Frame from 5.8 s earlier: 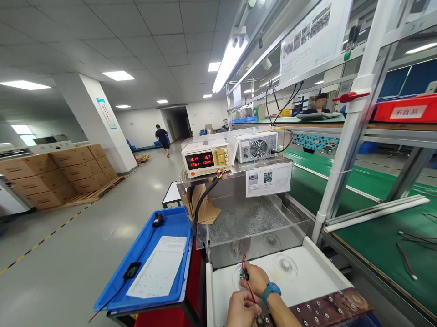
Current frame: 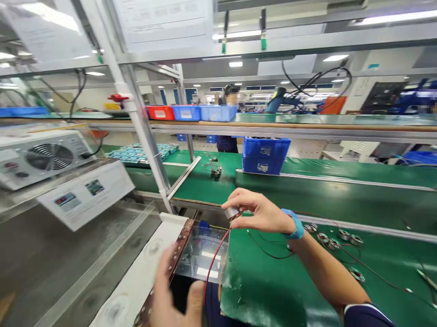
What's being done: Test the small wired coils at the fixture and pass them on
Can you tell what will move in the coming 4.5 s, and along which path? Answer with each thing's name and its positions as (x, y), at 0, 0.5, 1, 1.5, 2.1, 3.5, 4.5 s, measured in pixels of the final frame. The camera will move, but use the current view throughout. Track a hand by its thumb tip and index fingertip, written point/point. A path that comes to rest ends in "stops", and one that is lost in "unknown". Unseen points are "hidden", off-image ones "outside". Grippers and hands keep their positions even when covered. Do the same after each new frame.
small coil with red and black wires: (232, 213) (106, 302) (89, 326) outside (97, 320) (109, 311) (103, 317)
right hand: (231, 226)/(223, 209) (119, 305)/(114, 298) (104, 323)/(100, 312) (99, 317)/(108, 315) (109, 325)/(108, 316) outside/(108, 314) outside/(106, 319)

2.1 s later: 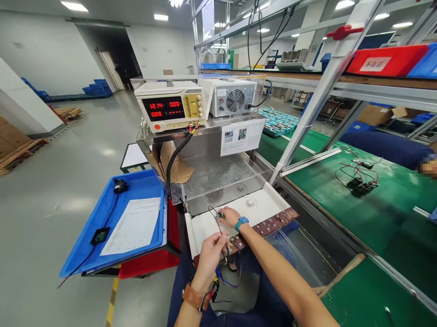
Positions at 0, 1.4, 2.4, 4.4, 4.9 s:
left hand: (228, 234)/(231, 235) (235, 227)/(231, 234) (232, 229)/(230, 236) unknown
right hand: (219, 220)/(219, 214) (217, 220)/(219, 213) (218, 221)/(218, 216) outside unknown

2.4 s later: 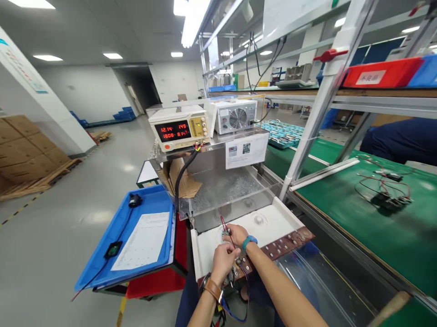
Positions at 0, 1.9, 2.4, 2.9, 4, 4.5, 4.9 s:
right hand: (225, 239)/(226, 233) outside unknown

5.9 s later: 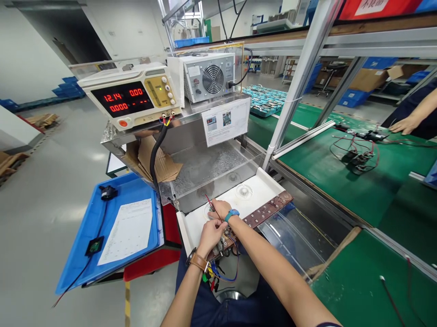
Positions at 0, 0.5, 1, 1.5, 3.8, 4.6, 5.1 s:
small coil with red and black wires: (212, 209) (211, 208) (211, 210) (283, 168) hidden hidden hidden
blue cloth: (284, 203) (284, 203) (284, 203) (284, 203) (290, 221) (288, 261) (317, 237)
left hand: (225, 222)/(222, 230) (224, 224)/(223, 230) (224, 223)/(221, 229) (258, 173)/(253, 177) (307, 224)/(301, 200) (335, 295)/(362, 283) (358, 238)/(357, 220)
right hand: (209, 213)/(213, 206) (209, 214)/(212, 207) (209, 213)/(210, 207) (264, 176)/(269, 173) (383, 288)/(347, 271) (329, 296)/(355, 286) (369, 246)/(378, 231)

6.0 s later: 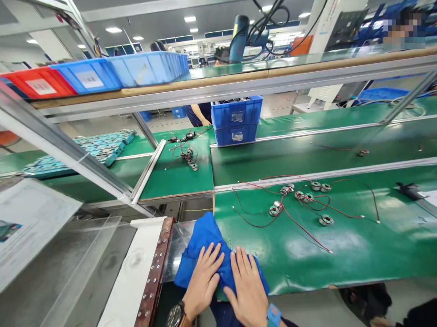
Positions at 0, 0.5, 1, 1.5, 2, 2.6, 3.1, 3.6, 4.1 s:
blue cloth: (213, 257) (222, 268) (224, 243) (222, 234) (217, 228) (218, 227) (219, 219) stops
left hand: (218, 270)/(225, 251) (206, 254)/(209, 250) (206, 214)/(212, 202) (233, 256)/(226, 236) (227, 258)/(226, 240) (238, 248)/(235, 232) (270, 207)/(271, 195) (272, 184)/(271, 186) (274, 194)/(275, 200)
right hand: (227, 283)/(229, 250) (219, 240)/(221, 231) (228, 215)/(230, 214) (206, 213)/(216, 197) (205, 212)/(215, 191) (262, 218)/(262, 205) (290, 187)/(283, 183) (292, 186)/(286, 187) (287, 196)/(285, 191)

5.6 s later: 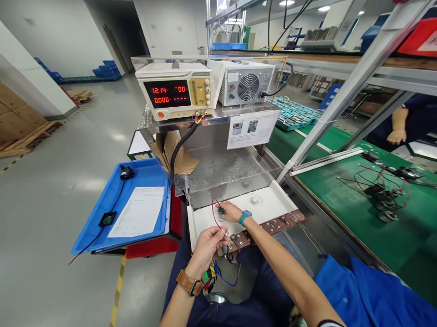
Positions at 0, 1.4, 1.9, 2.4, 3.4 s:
left hand: (227, 229)/(228, 229) (226, 224)/(222, 223) (229, 223)/(227, 222) (238, 227)/(234, 226) (238, 229)/(234, 227)

